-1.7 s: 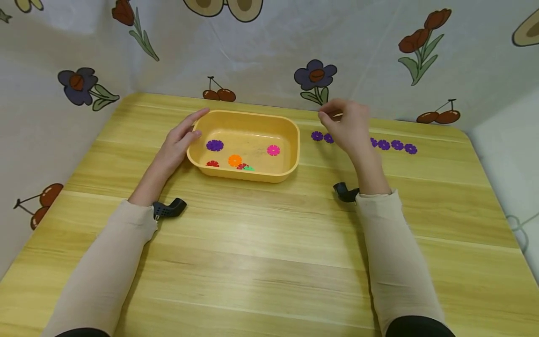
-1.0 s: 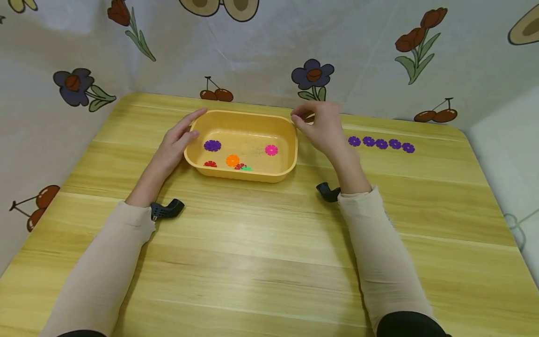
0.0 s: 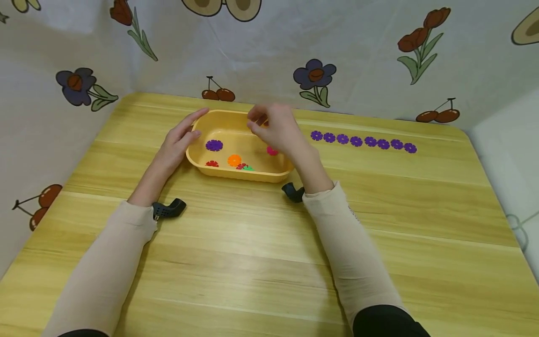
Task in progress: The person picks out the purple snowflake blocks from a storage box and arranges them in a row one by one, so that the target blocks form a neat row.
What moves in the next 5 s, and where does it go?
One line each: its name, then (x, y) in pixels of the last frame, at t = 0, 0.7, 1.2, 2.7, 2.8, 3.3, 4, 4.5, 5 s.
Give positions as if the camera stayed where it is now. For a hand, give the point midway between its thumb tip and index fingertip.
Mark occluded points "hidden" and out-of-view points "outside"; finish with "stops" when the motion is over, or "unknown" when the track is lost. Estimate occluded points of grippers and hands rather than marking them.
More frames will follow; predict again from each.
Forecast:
purple snowflake block: (216, 145) (216, 145) (216, 144) (224, 135) (229, 132) (254, 122) (298, 117) (317, 122) (349, 125)
right hand: (250, 123) (227, 128) (216, 143) (224, 139) (227, 134) (253, 124) (298, 118) (318, 121) (350, 125)

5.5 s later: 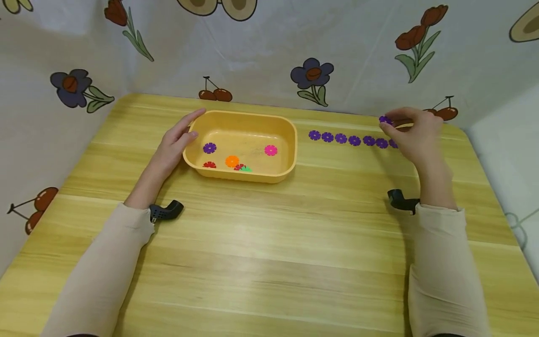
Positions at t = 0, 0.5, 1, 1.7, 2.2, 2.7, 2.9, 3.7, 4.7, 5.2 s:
purple snowflake block: (386, 121) (416, 132) (422, 143) (419, 146) stops
right hand: (388, 118) (419, 129) (427, 141) (429, 143) (425, 132) (401, 126) (390, 123) (331, 110) (289, 112) (260, 115)

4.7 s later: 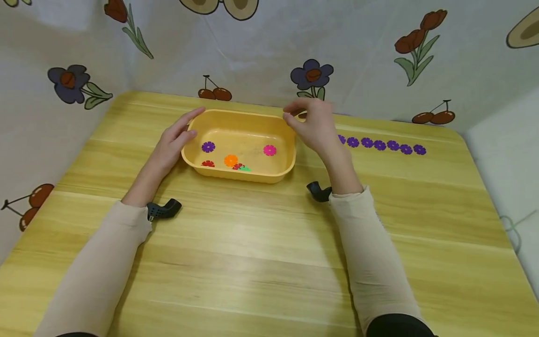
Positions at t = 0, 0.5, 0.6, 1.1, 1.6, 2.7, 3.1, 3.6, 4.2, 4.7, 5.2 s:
purple snowflake block: (208, 147) (208, 147) (208, 147) (208, 147) (208, 147) (208, 148) (210, 148) (210, 147) (213, 140) (245, 129) (279, 124)
right hand: (288, 113) (260, 114) (255, 118) (224, 126) (211, 142) (209, 147) (210, 148) (210, 148) (210, 141) (244, 129) (281, 122)

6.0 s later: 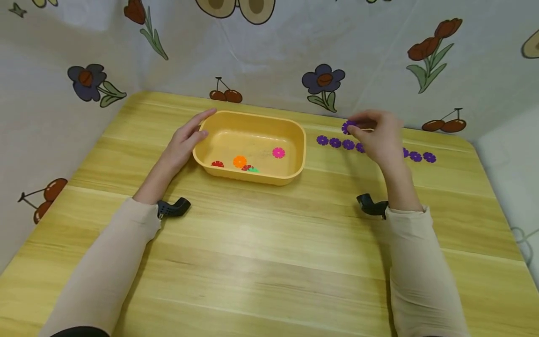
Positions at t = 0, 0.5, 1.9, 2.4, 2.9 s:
purple snowflake block: (349, 127) (377, 136) (444, 159) stops
right hand: (352, 123) (382, 131) (451, 152) (455, 149) (451, 160)

